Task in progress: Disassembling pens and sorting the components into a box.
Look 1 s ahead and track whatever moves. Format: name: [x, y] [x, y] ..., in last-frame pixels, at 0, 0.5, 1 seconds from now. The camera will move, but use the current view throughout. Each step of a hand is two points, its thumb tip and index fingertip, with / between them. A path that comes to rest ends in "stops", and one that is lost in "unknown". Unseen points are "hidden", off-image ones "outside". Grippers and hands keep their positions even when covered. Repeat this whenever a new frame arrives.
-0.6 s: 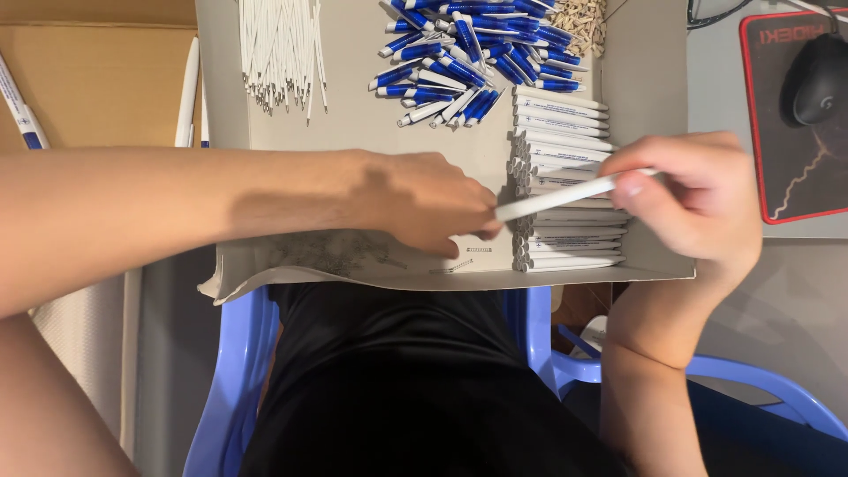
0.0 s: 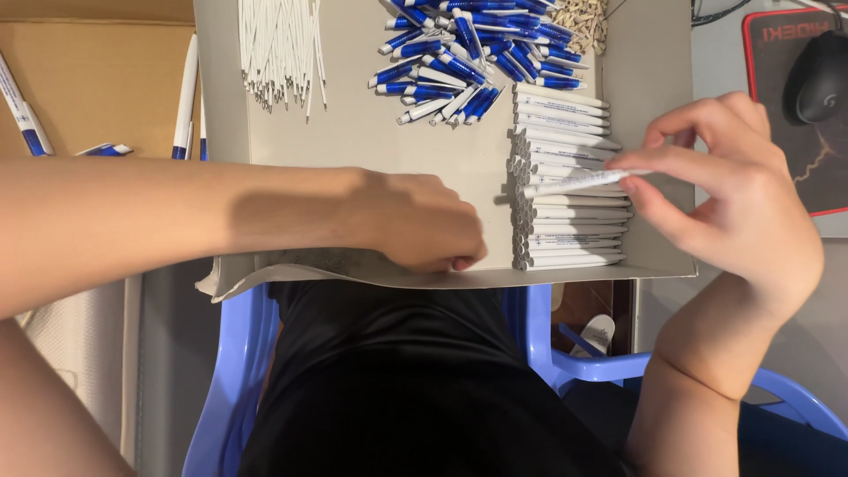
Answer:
left hand: [444, 256]/[437, 267] [323, 250]/[320, 265] [92, 58]/[78, 62]
right hand: [624, 176]/[613, 168] [610, 189]/[613, 180] [601, 201]/[606, 189]

